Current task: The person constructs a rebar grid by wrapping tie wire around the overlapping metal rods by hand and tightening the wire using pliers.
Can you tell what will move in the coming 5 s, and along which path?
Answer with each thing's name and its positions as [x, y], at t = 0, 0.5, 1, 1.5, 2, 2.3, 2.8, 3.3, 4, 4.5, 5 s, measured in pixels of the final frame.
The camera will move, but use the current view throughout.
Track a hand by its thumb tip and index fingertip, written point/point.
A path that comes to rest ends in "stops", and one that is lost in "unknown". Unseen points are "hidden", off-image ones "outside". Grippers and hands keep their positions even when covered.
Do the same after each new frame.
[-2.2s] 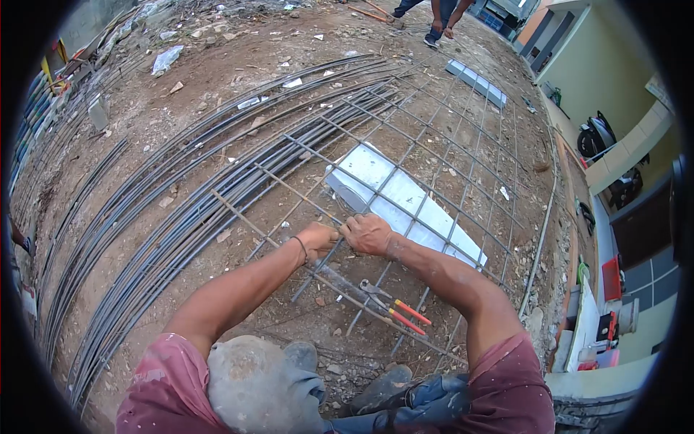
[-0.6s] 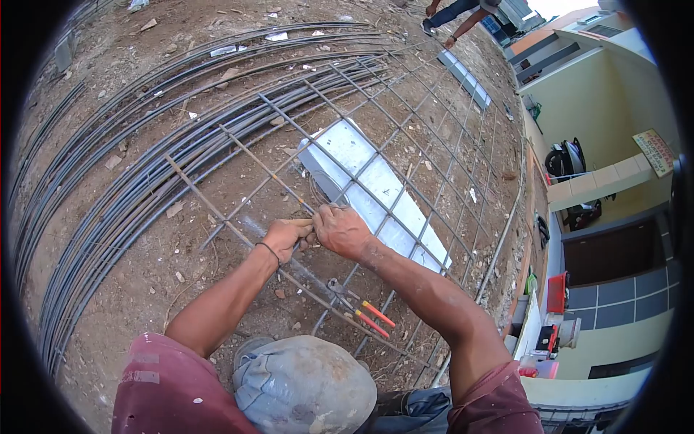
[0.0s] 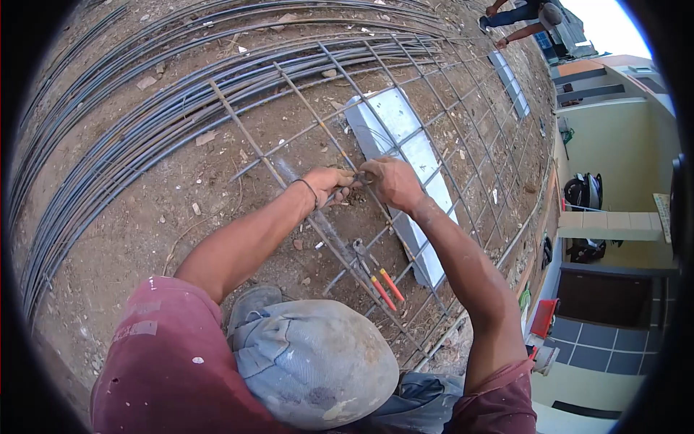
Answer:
red-handled pliers: [376, 273] [376, 273] [376, 273] [376, 273] [379, 277] [408, 237] [408, 163] [412, 167] [397, 163] [405, 191] [399, 181]
thin tie wire: [358, 177] [359, 178] [355, 175] [370, 161] [383, 166] [383, 168] [381, 178] [376, 174] [370, 172] [366, 172] [367, 151]
right hand: [371, 173]/[366, 168] [370, 180]/[367, 175] [365, 178]/[370, 174] [362, 185]/[362, 177] [374, 285]/[382, 283] [410, 243]/[418, 239] [418, 166]/[418, 154] [428, 174]/[409, 149] [396, 156]/[409, 154] [402, 211]/[412, 207] [392, 175]/[414, 193]

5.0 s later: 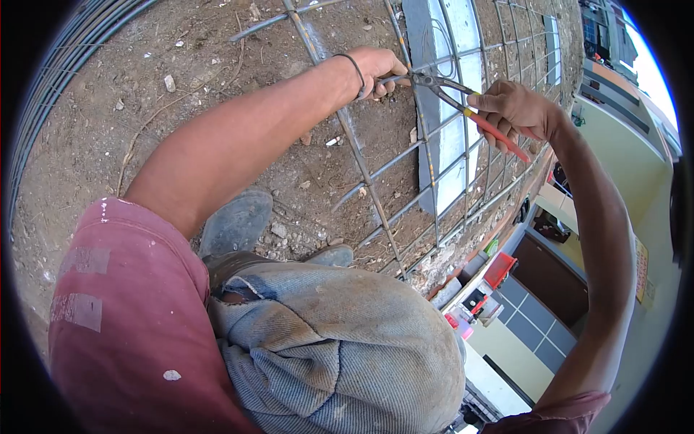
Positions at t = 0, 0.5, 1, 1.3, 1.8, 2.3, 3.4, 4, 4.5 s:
red-handled pliers: [470, 103] [476, 87] [463, 111] [468, 109] [477, 87] [475, 84] [475, 95] [473, 102] [467, 111]
thin tie wire: [432, 49] [419, 50] [413, 74] [414, 74] [414, 71] [418, 61] [413, 67] stops
left hand: [406, 68]/[405, 75] [401, 62]/[406, 69] [401, 62]/[406, 70] [404, 59]/[406, 68] [405, 60]/[411, 70] [405, 53]/[408, 65] [406, 40]/[407, 62] [401, 39]/[405, 67] [397, 37]/[399, 51]
right hand: [469, 94]/[484, 125] [486, 89]/[492, 74] [459, 123]/[481, 143] [463, 116]/[483, 133] [486, 89]/[499, 74] [477, 79]/[503, 106] [481, 104]/[502, 105] [475, 103]/[487, 134] [464, 118]/[472, 137]

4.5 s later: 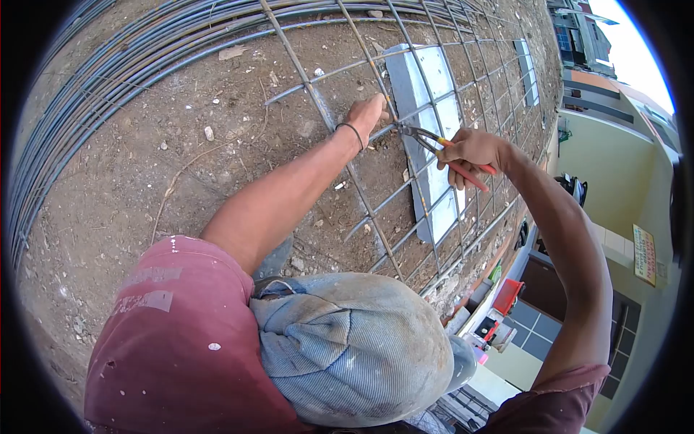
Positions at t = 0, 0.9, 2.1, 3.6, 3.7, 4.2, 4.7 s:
red-handled pliers: [440, 146] [415, 244] [413, 231] stops
thin tie wire: [394, 119] [378, 146] [448, 234] [420, 221] [421, 222] [425, 219] [428, 228]
left hand: [383, 95]/[386, 106] [390, 122]/[386, 139] [457, 211]/[448, 220] [419, 211]/[416, 215] [423, 211]/[419, 216] [423, 209]/[423, 215] [431, 228]/[428, 219]
right hand: [438, 152]/[447, 166] [411, 260]/[396, 239] [451, 244]/[444, 248] [420, 239]/[422, 235] [419, 235]/[420, 236] [434, 239]/[434, 242] [443, 201]/[443, 201]

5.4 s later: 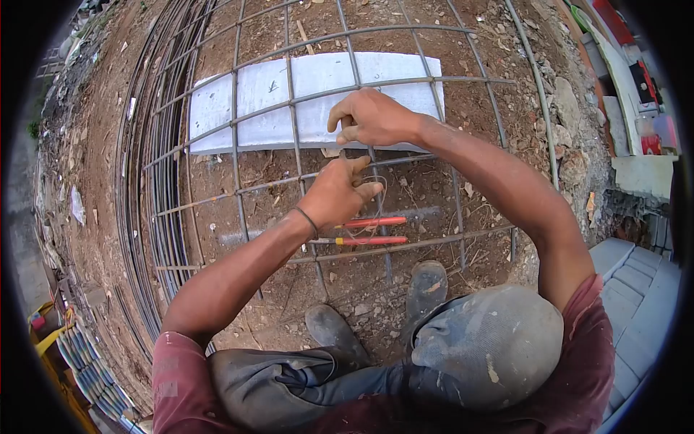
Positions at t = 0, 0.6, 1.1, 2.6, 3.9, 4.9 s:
thin tie wire: [372, 182] [365, 169] [352, 172] [363, 173] [411, 119] [265, 220]
left hand: [379, 189]/[362, 161] [368, 165]/[371, 170] [357, 160]/[362, 165] [359, 179]/[371, 180] [386, 118]/[398, 113] [230, 204]/[243, 191]
right hand: [344, 134]/[339, 128] [385, 156]/[375, 162] [385, 177]/[374, 169] [380, 155]/[381, 140] [375, 184]/[354, 171] [325, 253]/[326, 240]

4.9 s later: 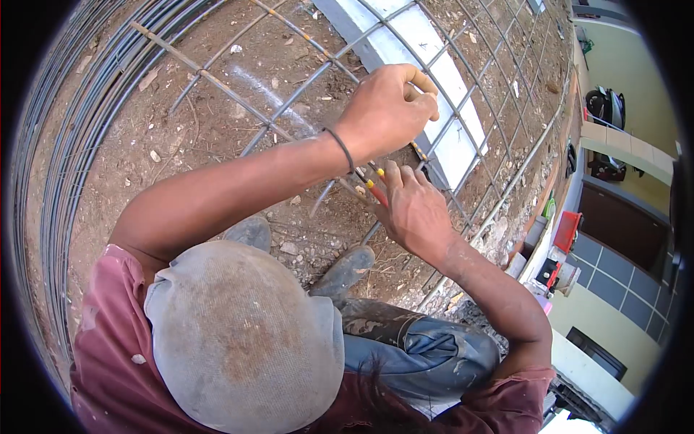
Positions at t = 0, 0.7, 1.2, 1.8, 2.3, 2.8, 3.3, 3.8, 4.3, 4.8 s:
red-handled pliers: [375, 178] [411, 179] [483, 196] [475, 177] [477, 189] [467, 188] [470, 178] [469, 168] [464, 170] [462, 174]
thin tie wire: [425, 136] [436, 174] [440, 191] [435, 180] [436, 183] [426, 168] [418, 156] [441, 136] [434, 167] [428, 169]
left hand: [429, 97]/[425, 98] [355, 23]/[362, 30] [440, 199]/[431, 191] [441, 206]/[435, 196] [438, 206]/[433, 194] [430, 176]/[423, 179] [407, 154]/[417, 177] [427, 185]/[429, 200] [423, 192]/[419, 209] [424, 196]/[422, 212]
right hand: [387, 189]/[394, 180] [391, 187]/[393, 193] [497, 204]/[486, 187] [486, 182]/[488, 181] [477, 191]/[485, 189] [466, 210]/[474, 208] [477, 168]/[482, 198] [482, 179]/[490, 162] [475, 170]/[490, 190] [474, 163]/[489, 195]

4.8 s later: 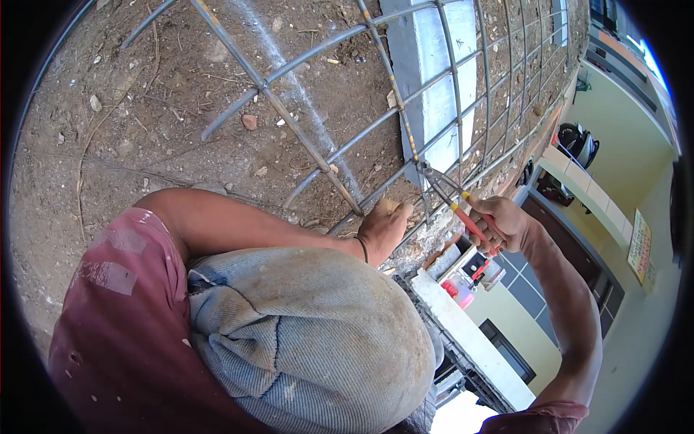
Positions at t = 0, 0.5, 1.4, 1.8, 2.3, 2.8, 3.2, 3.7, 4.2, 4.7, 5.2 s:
red-handled pliers: [459, 201] [468, 181] [451, 217] [435, 242] [401, 259] [396, 209] [407, 220] stops
thin tie wire: [423, 179] [413, 195] [412, 183] [404, 200] [387, 234] [508, 260] [483, 240] [484, 233] [474, 250] [422, 220] [420, 211]
left hand: [409, 205]/[401, 217] [405, 210]/[398, 219] [407, 200]/[400, 202] [428, 236]/[417, 216] [416, 199]/[401, 196] [523, 264]/[496, 254] [497, 233]/[475, 243] [497, 190]/[482, 215] [467, 252]/[452, 277] [421, 233]/[417, 221] [412, 201]/[408, 185]
right hand: [472, 192]/[475, 227] [480, 184]/[493, 180] [457, 231]/[446, 243] [430, 263]/[411, 245] [399, 294]/[391, 230] [386, 211]/[415, 193] [483, 251]/[485, 233] [486, 255]/[490, 253] [485, 240]/[487, 225] [430, 212]/[425, 207] [431, 230]/[425, 239]

